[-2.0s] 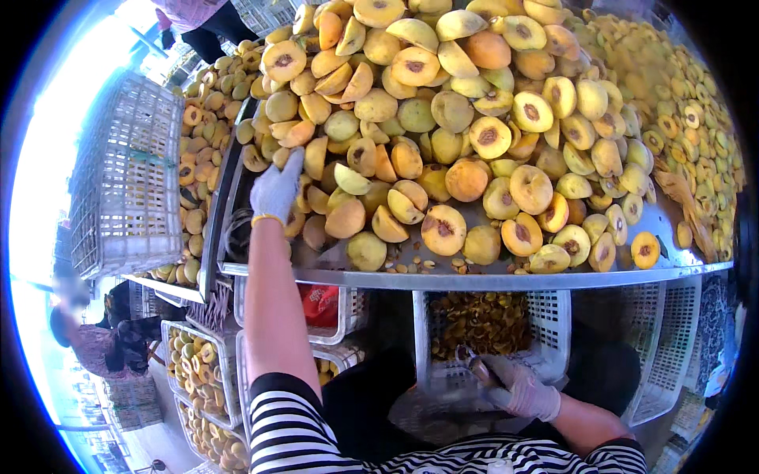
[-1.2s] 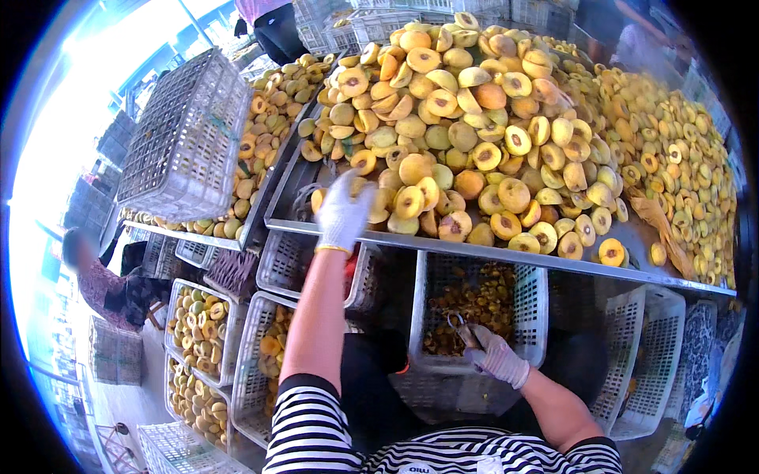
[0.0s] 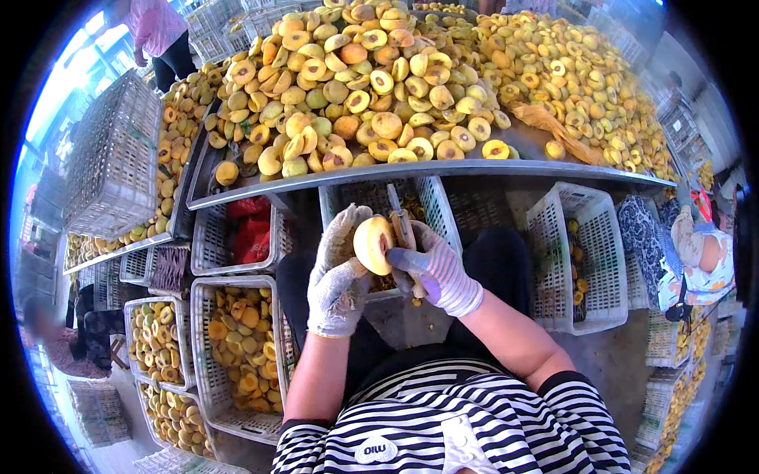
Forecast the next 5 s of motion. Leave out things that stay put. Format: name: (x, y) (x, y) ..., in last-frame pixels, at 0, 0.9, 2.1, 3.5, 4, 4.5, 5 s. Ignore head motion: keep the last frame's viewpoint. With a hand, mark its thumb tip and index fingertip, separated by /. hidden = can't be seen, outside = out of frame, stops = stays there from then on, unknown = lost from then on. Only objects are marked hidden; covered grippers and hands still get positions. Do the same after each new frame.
loop-bladed pitting knife: (402, 225) (386, 263) (385, 235) (410, 218) (398, 208) (423, 170) (390, 205)
yellow peach half: (374, 244) (372, 243) (387, 207) (341, 200) hidden hidden hidden
yellow peach half: hidden hidden hidden (297, 145) (292, 150) (403, 180) (377, 183)
left hand: (362, 268)/(350, 211) (348, 236)/(355, 215) (399, 189)/(400, 197) (312, 163)/(335, 170) (304, 157)/(281, 141) (401, 208)/(403, 162) (356, 159)/(375, 161)
right hand: (388, 254)/(384, 235) (392, 289)/(403, 275) (379, 256)/(384, 254) (402, 236)/(416, 229) (388, 226)/(394, 219) (411, 174)/(403, 181) (383, 220)/(398, 207)

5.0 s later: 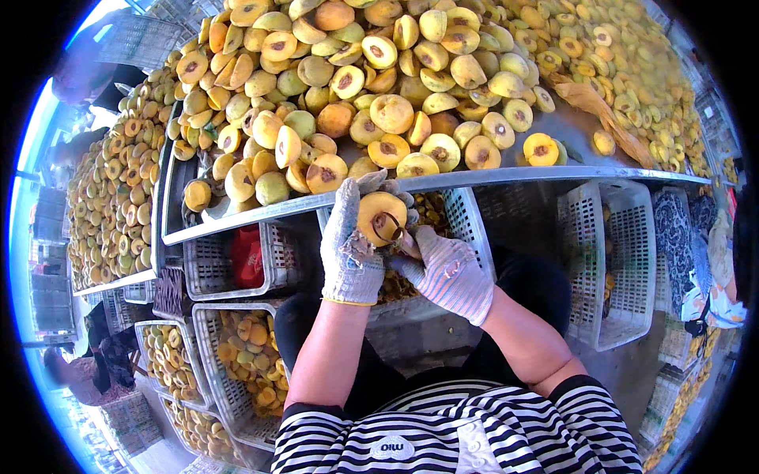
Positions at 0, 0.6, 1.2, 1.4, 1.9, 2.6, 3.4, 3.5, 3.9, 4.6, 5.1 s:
loop-bladed pitting knife: (401, 239) (397, 263) (427, 254) (427, 241) (417, 236) (415, 213) (404, 270) (404, 272) (407, 274) (409, 242) (396, 228)
yellow peach half: (381, 218) (391, 234) (387, 217) (344, 237) hidden hidden hidden hidden hidden hidden hidden
yellow peach half: (288, 147) (288, 147) (288, 147) (288, 147) (288, 146) (383, 230) (376, 232) (375, 233) (372, 234) hidden hidden
yellow peach half: (326, 174) (326, 174) (326, 174) (326, 174) (326, 174) (326, 174) (326, 174) (326, 174) (326, 174) (324, 168) (356, 211)
left hand: (348, 185)/(376, 180) (383, 213)/(400, 213) (353, 177)/(397, 185) (331, 208)/(335, 199) (314, 165)/(275, 148) (335, 204)/(363, 190) (412, 229)/(411, 210) (411, 232)/(414, 219) (331, 185)/(384, 199) (329, 175)/(304, 156) (351, 196)/(346, 177)
right hand: (393, 264)/(412, 240) (385, 294)/(385, 282) (419, 292)/(418, 288) (413, 268)/(423, 263) (399, 266)/(410, 251) (387, 245)/(405, 212) (393, 307)/(393, 293) (392, 305)/(398, 300) (417, 318)/(415, 313) (399, 267)/(416, 250) (383, 253)/(383, 239)

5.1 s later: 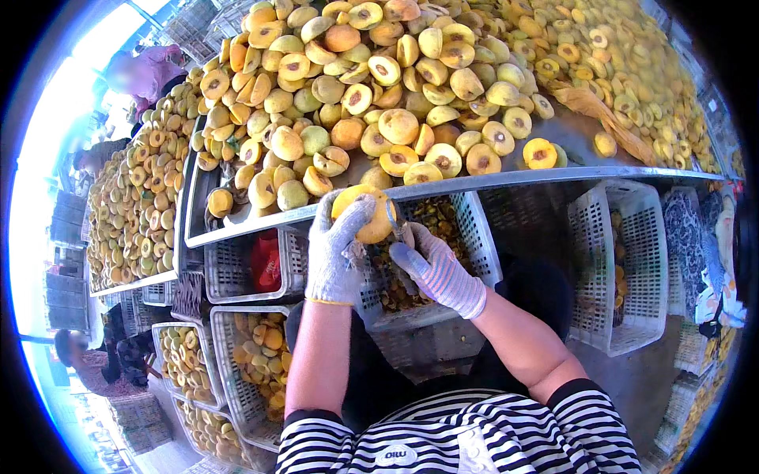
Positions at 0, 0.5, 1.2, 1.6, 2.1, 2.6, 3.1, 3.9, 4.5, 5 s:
loop-bladed pitting knife: (402, 231) (390, 239) (393, 251) (393, 255) (394, 253) (392, 258) (400, 252) (398, 252) (397, 266) (418, 257)
yellow peach half: (364, 213) (366, 223) (379, 217) (379, 232) (375, 234) (373, 239) (381, 233) (384, 232) (398, 239) (349, 238)
left hand: (360, 201)/(356, 185) (327, 201)/(367, 188) (361, 213)/(369, 194) (351, 207)/(378, 200) (337, 209)/(378, 200) (347, 207)/(376, 206) (351, 210)/(375, 198) (362, 215)/(381, 200) (383, 217)/(401, 213) (304, 212)/(338, 207)
right hand: (389, 253)/(391, 242) (380, 259)/(390, 243) (382, 265)/(384, 275) (386, 286)/(387, 269) (379, 268)/(386, 275) (380, 275)/(386, 264) (384, 267)/(393, 275) (389, 274)/(393, 262) (386, 296)/(393, 299) (414, 287)/(426, 283)

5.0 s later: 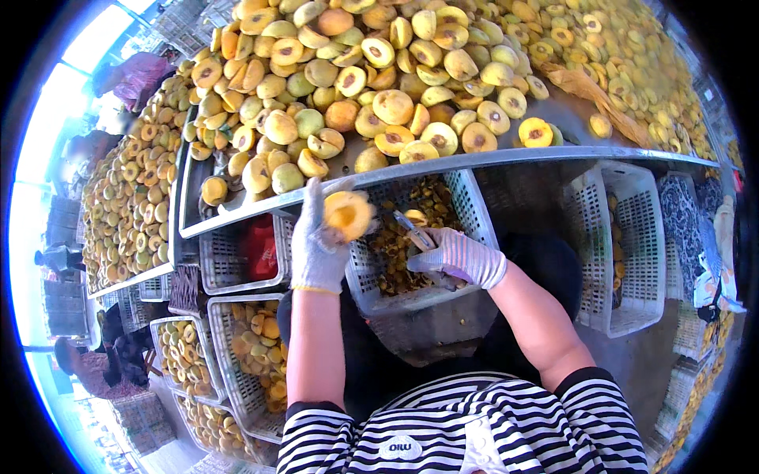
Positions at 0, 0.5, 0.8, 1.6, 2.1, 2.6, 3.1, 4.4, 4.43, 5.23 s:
loop-bladed pitting knife: (416, 235) (411, 235) (401, 224) (407, 197) (395, 219) (400, 225) (396, 220) (390, 229) (390, 230) (398, 252)
yellow peach half: (256, 175) (256, 175) (254, 170) (378, 220) hidden hidden hidden hidden hidden hidden
yellow peach half: hidden hidden hidden hidden hidden hidden (240, 176) (367, 217) (367, 218) (384, 225)
left hand: (300, 191)/(334, 186) (286, 197)/(264, 187) (296, 178)/(277, 163) (362, 195)/(371, 185) (209, 207)/(197, 199) (238, 173)/(225, 174) (229, 180)/(231, 160) (323, 187)/(346, 178) (325, 188)/(347, 179) (395, 212)/(391, 198)
right hand: (412, 266)/(424, 261) (410, 257)/(424, 239) (398, 250)/(412, 234) (386, 215)/(392, 201) (380, 246)/(388, 230) (385, 252)/(391, 232) (383, 247)/(389, 229) (385, 250)/(401, 239) (386, 250)/(401, 239) (387, 270)/(394, 275)

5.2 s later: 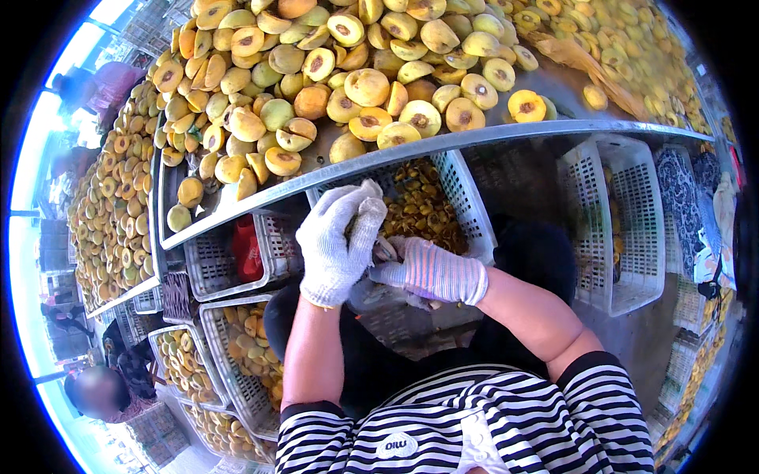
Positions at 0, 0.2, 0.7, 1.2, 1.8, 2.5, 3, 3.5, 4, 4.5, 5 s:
loop-bladed pitting knife: (383, 249) (386, 255) (387, 253) (390, 251) (410, 223) (405, 215) (385, 205) (402, 183) (407, 176) (407, 172) (374, 208)
yellow peach half: (364, 221) (369, 223) (382, 227) (391, 226) (358, 198) hidden hidden hidden hidden hidden hidden
yellow peach half: hidden hidden hidden hidden hidden hidden (240, 179) (367, 208) (366, 206) (365, 204) (342, 205)
left hand: (376, 206)/(370, 191) (385, 214)/(382, 199) (371, 198)/(385, 200) (393, 200)/(400, 205) (307, 168)/(357, 163) (218, 308)/(197, 304) (254, 182)/(239, 184) (351, 232)/(330, 171) (331, 186)/(351, 171) (322, 188)/(337, 171) (297, 192)/(317, 172)
right hand: (372, 271)/(381, 273) (375, 282)/(376, 282) (378, 288)/(387, 287) (381, 285)/(387, 283) (400, 262)/(403, 255) (400, 242)/(407, 209) (376, 235)/(387, 211) (384, 208)/(375, 200) (380, 206)/(386, 185) (381, 210)/(384, 188) (370, 233)/(384, 215)

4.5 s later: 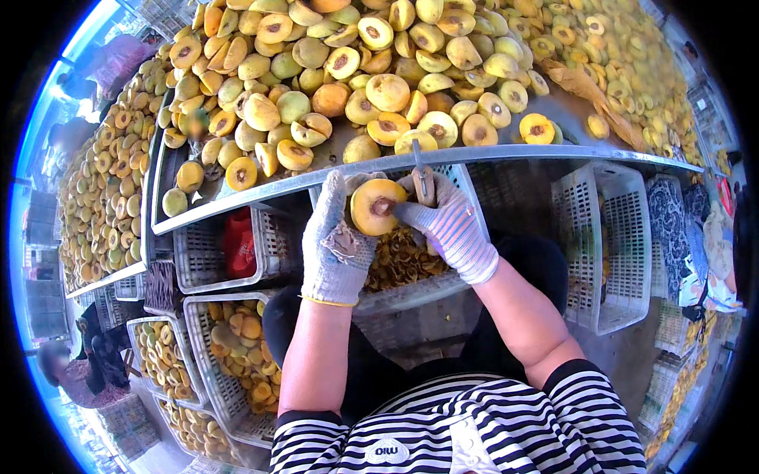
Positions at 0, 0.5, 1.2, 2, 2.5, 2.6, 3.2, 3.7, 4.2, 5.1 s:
loop-bladed pitting knife: (422, 179) (386, 211) (390, 223) (398, 247) (399, 275) (403, 273) (408, 241) (426, 235) (417, 189) (403, 207)
yellow peach half: (378, 206) (354, 205) (376, 197) (399, 218) hidden hidden hidden hidden hidden hidden
yellow peach half: hidden hidden hidden hidden hidden hidden hidden hidden (300, 145) (381, 194)
left hand: (339, 185)/(353, 170) (311, 186)/(333, 169) (346, 171)/(363, 166) (393, 192)/(403, 193) (420, 255)/(423, 248) (422, 245)/(423, 242) (201, 303)/(193, 295) (313, 157)/(292, 143) (300, 166)/(299, 125) (355, 176)/(375, 159)
right hand: (394, 213)/(398, 192) (381, 236)/(395, 219) (387, 249)/(388, 234) (387, 282)/(391, 269) (396, 306)/(392, 294) (395, 302)/(395, 287) (410, 263)/(420, 244) (446, 245)/(434, 232) (404, 211)/(411, 201) (399, 233)/(408, 211)

